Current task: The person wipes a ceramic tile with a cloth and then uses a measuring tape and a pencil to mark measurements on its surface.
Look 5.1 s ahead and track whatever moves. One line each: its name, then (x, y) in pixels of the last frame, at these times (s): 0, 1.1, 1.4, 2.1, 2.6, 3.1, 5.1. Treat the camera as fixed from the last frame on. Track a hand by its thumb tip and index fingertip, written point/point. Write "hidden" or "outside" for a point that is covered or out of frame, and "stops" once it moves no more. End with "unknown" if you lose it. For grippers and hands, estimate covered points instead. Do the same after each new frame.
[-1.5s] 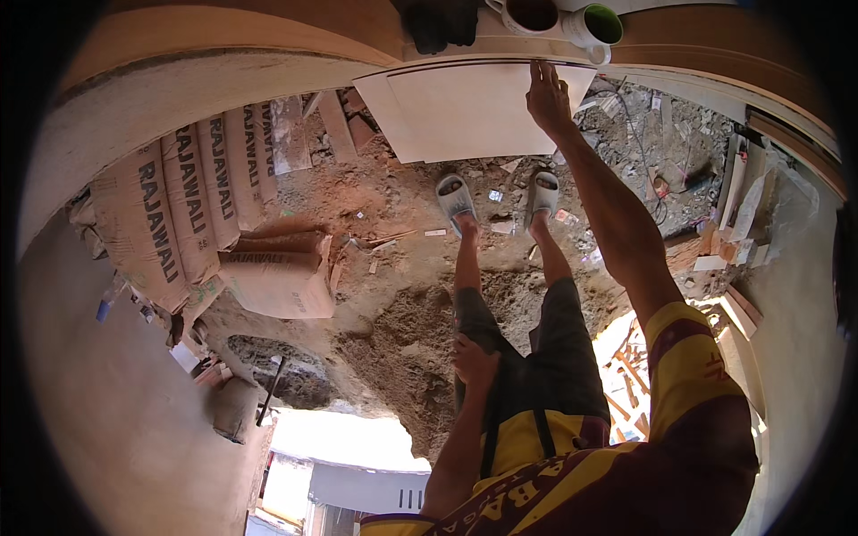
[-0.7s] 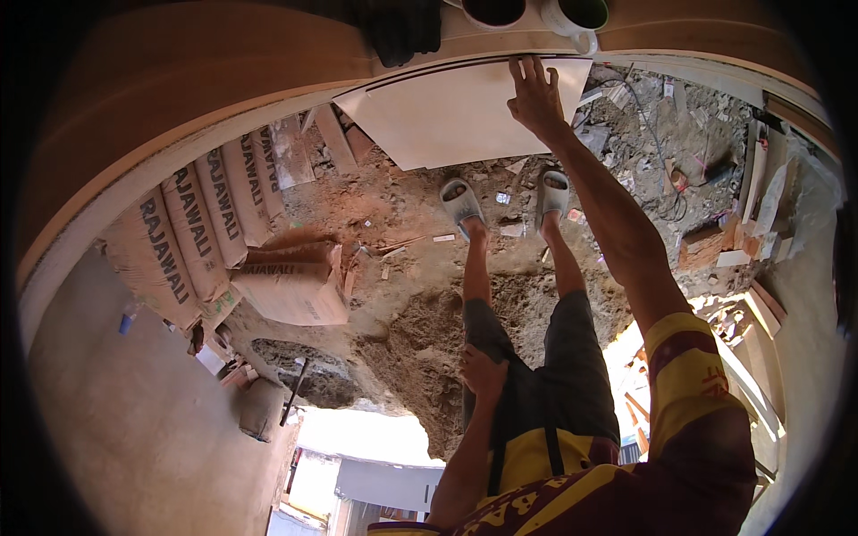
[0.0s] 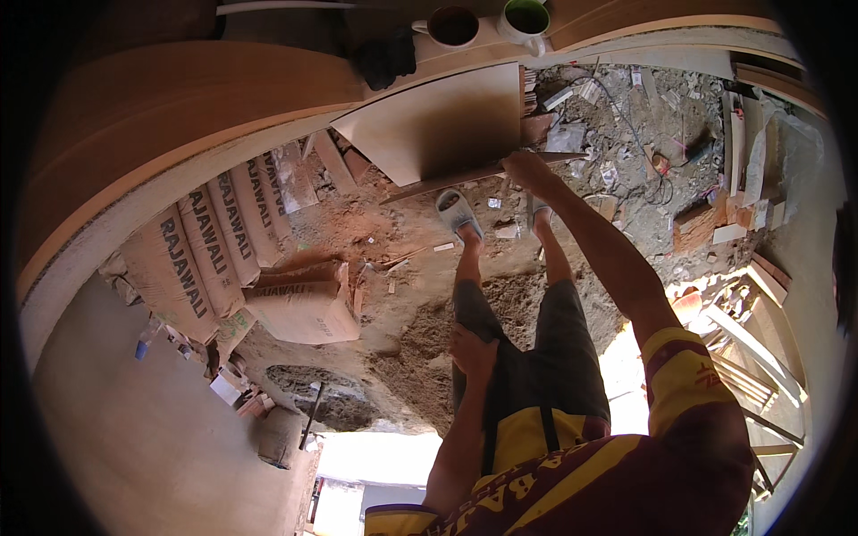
large cream ceramic tile: (476, 173) (639, 281) (630, 349) (701, 327) (753, 277) (735, 308) (687, 220)
left hand: (495, 342)/(453, 327) (535, 262)/(515, 256) (620, 227)/(608, 212) (709, 252)/(700, 244) (728, 249)/(714, 250) (727, 244)/(712, 247) (683, 242)/(670, 246)
right hand: (503, 173)/(504, 171) (637, 335)/(633, 333) (635, 382)/(629, 383) (710, 361)/(708, 356) (759, 373)/(762, 360) (753, 383)/(755, 374) (730, 214)/(722, 220)

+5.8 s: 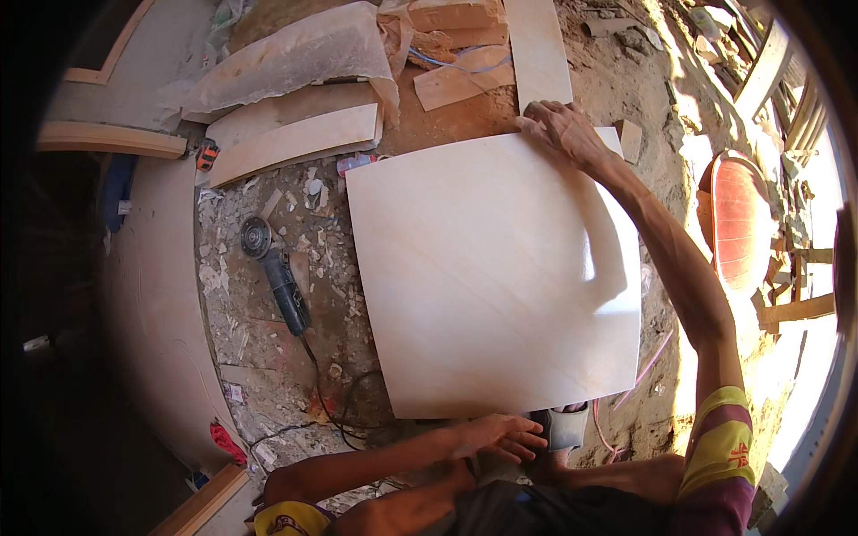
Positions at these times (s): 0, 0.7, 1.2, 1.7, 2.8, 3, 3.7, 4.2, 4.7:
red cloth: (227, 441) (227, 441) (227, 441) (227, 441) (242, 431) (240, 433) (186, 473) (198, 361) (518, 281)
left hand: (527, 410)/(538, 423) (298, 308)/(294, 293) (313, 339)/(311, 326) (275, 433)/(271, 434) (260, 422)/(259, 423) (249, 443)/(240, 439) (186, 486)/(183, 489) (182, 414)/(162, 410) (398, 369)/(386, 355)
right hand: (518, 124)/(525, 120) (451, 262)/(445, 264) (535, 138)/(526, 132) (455, 189)/(437, 187) (297, 372)/(294, 361) (286, 383)/(283, 371) (273, 388)/(268, 367) (174, 379)/(184, 346) (497, 295)/(497, 244)

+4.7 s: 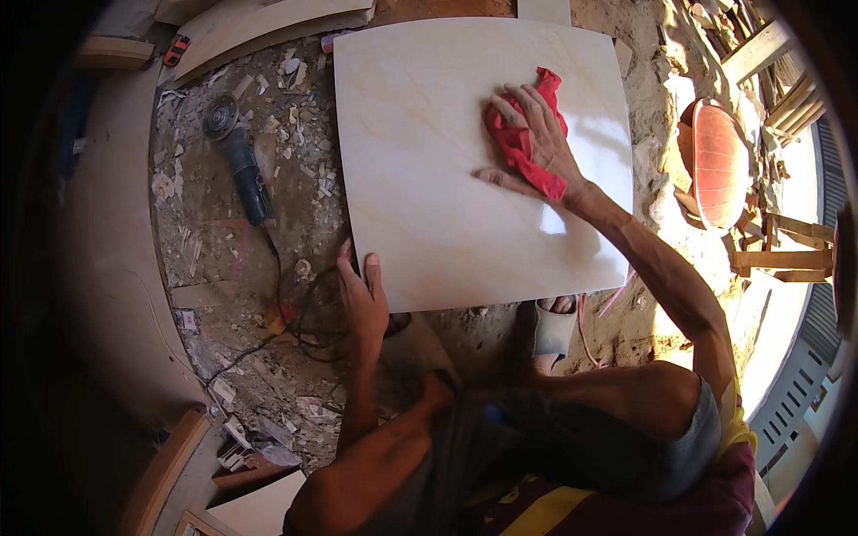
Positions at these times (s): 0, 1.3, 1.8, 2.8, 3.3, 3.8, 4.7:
red cloth: (527, 137) (590, 221) (410, 210) (418, 215) (546, 286) (629, 284) (598, 65)
left hand: (378, 252)/(362, 240) (362, 264)/(365, 261) (357, 268)/(367, 261) (323, 275)/(354, 253) (332, 256)/(351, 247) (335, 259)/(352, 251) (339, 260)/(354, 258)
right hand: (498, 159)/(502, 104) (587, 229)/(582, 200) (411, 227)/(378, 214) (426, 238)/(390, 213) (545, 300)/(536, 276) (599, 297)/(617, 271) (581, 81)/(592, 47)

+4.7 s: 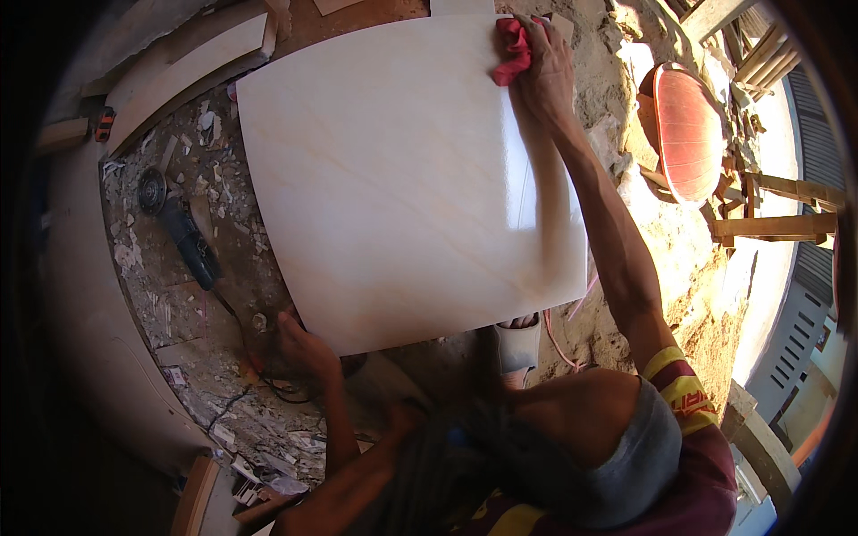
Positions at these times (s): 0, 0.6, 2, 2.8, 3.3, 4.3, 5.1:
red cloth: (513, 51) (284, 74) (252, 335) (143, 448) (137, 460) (174, 430) (174, 430)
orange and black tape measure: (105, 125) (105, 125) (105, 125) (105, 125) (105, 122) (105, 119) (59, 215)
left hand: (279, 317)/(296, 307) (284, 318)/(305, 305) (210, 340)/(204, 324) (135, 453)/(135, 444) (127, 465)/(127, 452) (113, 112)/(93, 116) (56, 240)/(59, 218)
right hand: (496, 73)/(503, 31) (283, 82)/(256, 64) (333, 239)/(297, 210) (348, 269)/(330, 260) (235, 64)/(231, 62) (226, 6)/outside (217, 12)/(215, 8)

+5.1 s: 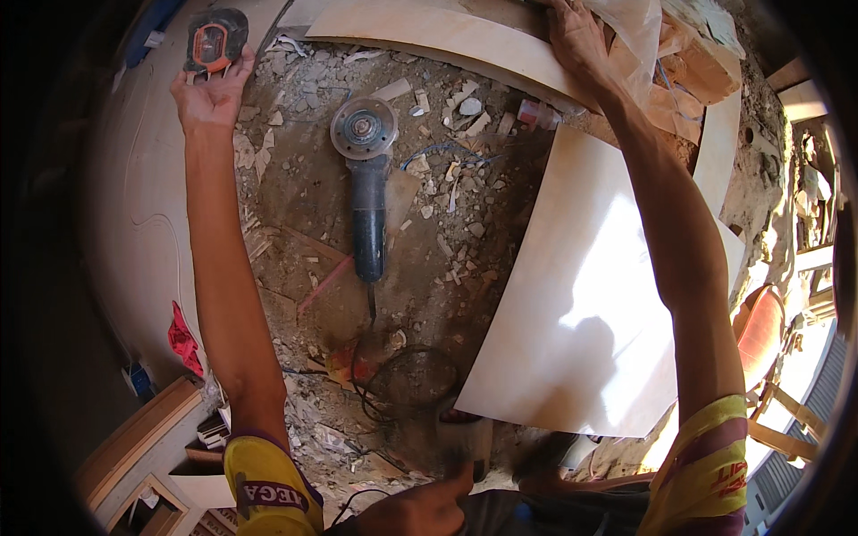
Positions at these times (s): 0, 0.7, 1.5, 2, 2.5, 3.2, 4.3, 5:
large cream ceramic tile: (599, 288) (599, 288) (601, 297) (604, 335) (657, 296) (676, 162) (698, 176) (614, 345)
orange and black tape measure: (214, 42) (419, 412) (488, 418) (504, 485) outside (701, 509) (712, 506) (484, 484)
black marker with white cap: hidden hidden hidden (728, 333) (776, 291) hidden hidden (724, 336)
left hand: (189, 66)/(211, 45) (363, 331)/(388, 342) (471, 333)/(464, 327) (466, 382)/(466, 370) (430, 357)/(453, 295) (655, 105)/(677, 130) (598, 83)/(643, 107) (477, 391)/(476, 380)
right hand: (561, 13)/(554, 2) (711, 216)/(712, 196) (707, 333)/(706, 321) (718, 333)/(713, 316) (772, 306)/(763, 299) (794, 258)/(786, 260) (787, 270)/(780, 279) (718, 343)/(722, 335)

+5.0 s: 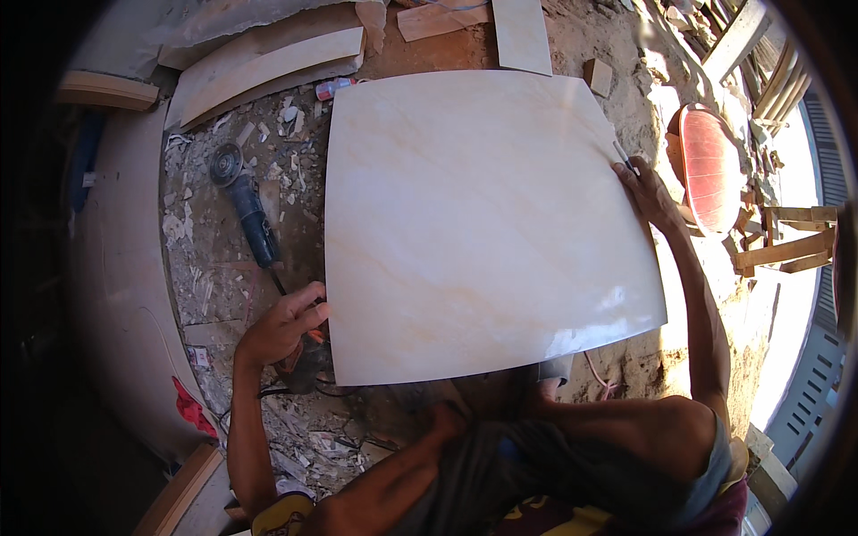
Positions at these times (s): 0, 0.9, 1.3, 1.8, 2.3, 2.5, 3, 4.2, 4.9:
large cream ceramic tile: (485, 225) (468, 200) stops
orange and black tape measure: (306, 356) (327, 325) (287, 324) (445, 280) (472, 236) (504, 175) (400, 78) (327, 92) (330, 93)
black marker with white cap: (625, 158) (605, 182) (525, 149) (467, 224) (521, 189) (559, 153) (633, 80) (551, 119) (586, 264)
left hand: (328, 305)/(341, 305) (340, 294)/(345, 295) (285, 275)/(291, 281) (413, 236)/(405, 220) (496, 220)/(470, 193) (548, 183)/(500, 147) (430, 80)/(399, 73) (345, 89)/(328, 89) (351, 87)/(333, 87)
right hand: (618, 165)/(629, 162) (605, 180)/(610, 182) (509, 159)/(510, 159) (467, 293)/(451, 243) (507, 243)/(498, 210) (539, 186)/(534, 178) (619, 88)/(613, 103) (555, 121)/(537, 134) (590, 271)/(551, 248)

